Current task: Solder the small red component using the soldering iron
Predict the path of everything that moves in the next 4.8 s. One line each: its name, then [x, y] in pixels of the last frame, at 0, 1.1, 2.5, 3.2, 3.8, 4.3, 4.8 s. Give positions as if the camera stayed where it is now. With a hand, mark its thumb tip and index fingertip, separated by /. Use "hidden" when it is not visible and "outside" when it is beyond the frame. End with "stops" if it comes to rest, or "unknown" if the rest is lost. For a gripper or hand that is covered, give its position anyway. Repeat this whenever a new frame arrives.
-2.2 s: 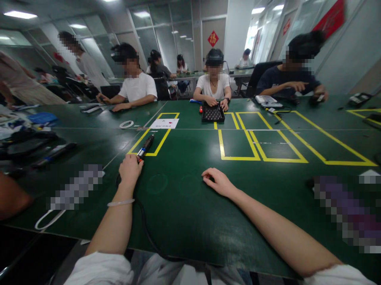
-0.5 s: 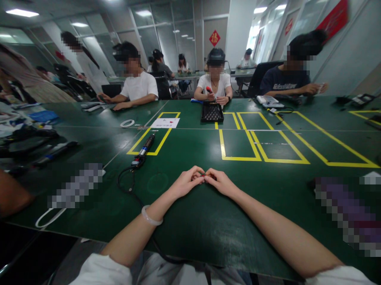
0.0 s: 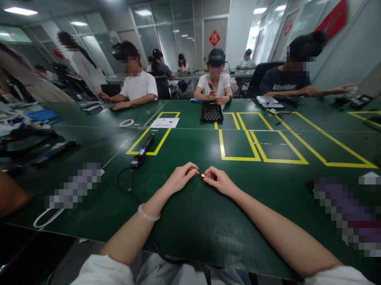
black and blue corded soldering iron: [145, 149] [163, 149] [207, 162] [178, 149] [153, 147] stops
small red component: [202, 176] [201, 178] [200, 179] [170, 163] [148, 158] [163, 155] [203, 180]
left hand: [195, 170]/[197, 169] [167, 164]/[160, 157] [202, 182]/[201, 167] [174, 165]/[171, 155] [151, 160]/[146, 154] [167, 158]/[166, 156] [202, 181]/[206, 170]

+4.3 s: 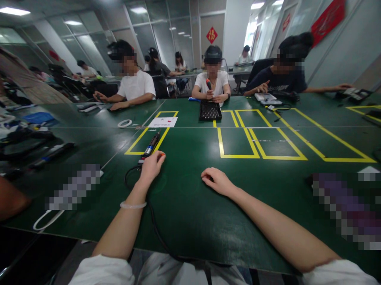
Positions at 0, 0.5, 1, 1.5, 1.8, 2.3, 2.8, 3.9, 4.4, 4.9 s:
black and blue corded soldering iron: [151, 147] [151, 147] [151, 147] [151, 147] [151, 147] [150, 148] [153, 147] [206, 160] [206, 160] [178, 151]
small red component: [162, 154] [202, 179] [202, 177] [201, 175] [200, 175] [200, 176] [200, 176] [203, 177] [200, 176] [171, 165]
left hand: [165, 157]/[165, 156] [201, 180]/[204, 169] [200, 178]/[202, 173] [200, 178]/[201, 175] [186, 165]/[187, 161] [151, 159]/[145, 155] [156, 162]/[150, 156] [201, 182]/[202, 166] [203, 180]/[202, 163] [174, 168]/[172, 156]

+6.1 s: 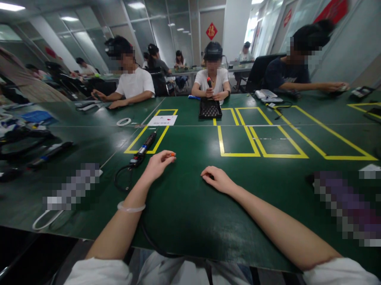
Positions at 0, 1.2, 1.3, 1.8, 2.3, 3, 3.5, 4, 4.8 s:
black and blue corded soldering iron: [145, 147] [145, 147] [145, 147] [145, 147] [146, 148] [193, 154] [207, 160] [208, 158] [152, 148]
small red component: [173, 154] [202, 174] [202, 174] [201, 174] [200, 176] [201, 173] [202, 174] [200, 173] [146, 160]
left hand: [174, 158]/[174, 155] [201, 178]/[204, 174] [202, 178]/[203, 175] [171, 155]/[172, 151] [149, 161]/[142, 155] [191, 172]/[188, 159] [201, 181]/[202, 166] [203, 176]/[202, 163] [151, 161]/[146, 154]

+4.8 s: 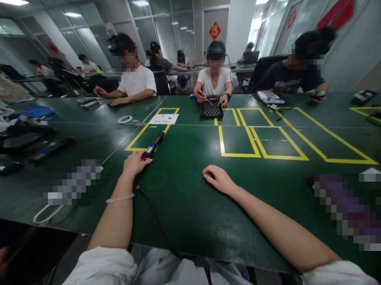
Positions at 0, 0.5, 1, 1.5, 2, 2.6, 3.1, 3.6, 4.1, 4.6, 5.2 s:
black and blue corded soldering iron: [153, 146] [145, 145] [146, 146] [146, 146] [146, 146] [146, 146] [146, 146] [146, 146] [149, 147] [183, 152] [204, 160]
small red component: [146, 158] [137, 156] [182, 163] [203, 177] [203, 175] [200, 175] [200, 174] [200, 174] [200, 175] [200, 174] [203, 175]
left hand: [151, 159]/[146, 152] [143, 158]/[137, 158] [183, 165]/[184, 164] [200, 181]/[205, 168] [200, 179]/[203, 169] [200, 180]/[202, 173] [199, 177]/[201, 174] [155, 154]/[149, 145] [154, 161]/[146, 154] [184, 170]/[180, 157] [200, 180]/[201, 164]

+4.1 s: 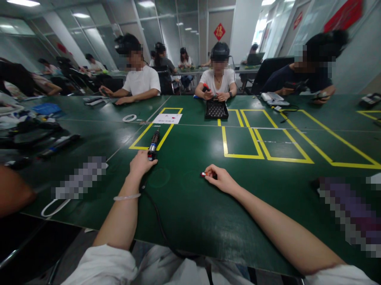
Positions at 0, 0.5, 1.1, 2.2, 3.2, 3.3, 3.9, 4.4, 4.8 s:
black and blue corded soldering iron: [154, 146] [187, 151] [208, 159] [164, 145] [152, 145] stops
small red component: [203, 174] [203, 173] [206, 174] [156, 157] [169, 154] [188, 161] [205, 176] stops
left hand: [157, 160]/[150, 153] [187, 169]/[184, 156] [203, 180]/[205, 163] [161, 159]/[157, 151] [169, 153]/[169, 152] [186, 163]/[189, 160] [203, 180]/[207, 167] [203, 177]/[206, 170] [203, 177]/[204, 175]

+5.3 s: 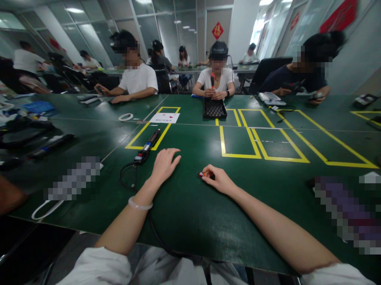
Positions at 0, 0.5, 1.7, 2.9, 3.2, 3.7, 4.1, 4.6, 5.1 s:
black and blue corded soldering iron: [148, 145] [149, 145] [200, 159] [205, 159] [199, 155] [154, 144] [149, 144] stops
small red component: [201, 174] [201, 175] [203, 173] [198, 176] [188, 170] [146, 156] [139, 154] [160, 150] [200, 179]
left hand: [180, 157]/[180, 152] [152, 154]/[145, 148] [196, 176]/[195, 162] [200, 178]/[201, 163] [191, 173]/[191, 158] [151, 157]/[146, 150] [145, 158]/[139, 154] [162, 154]/[162, 152] [198, 182]/[204, 168]

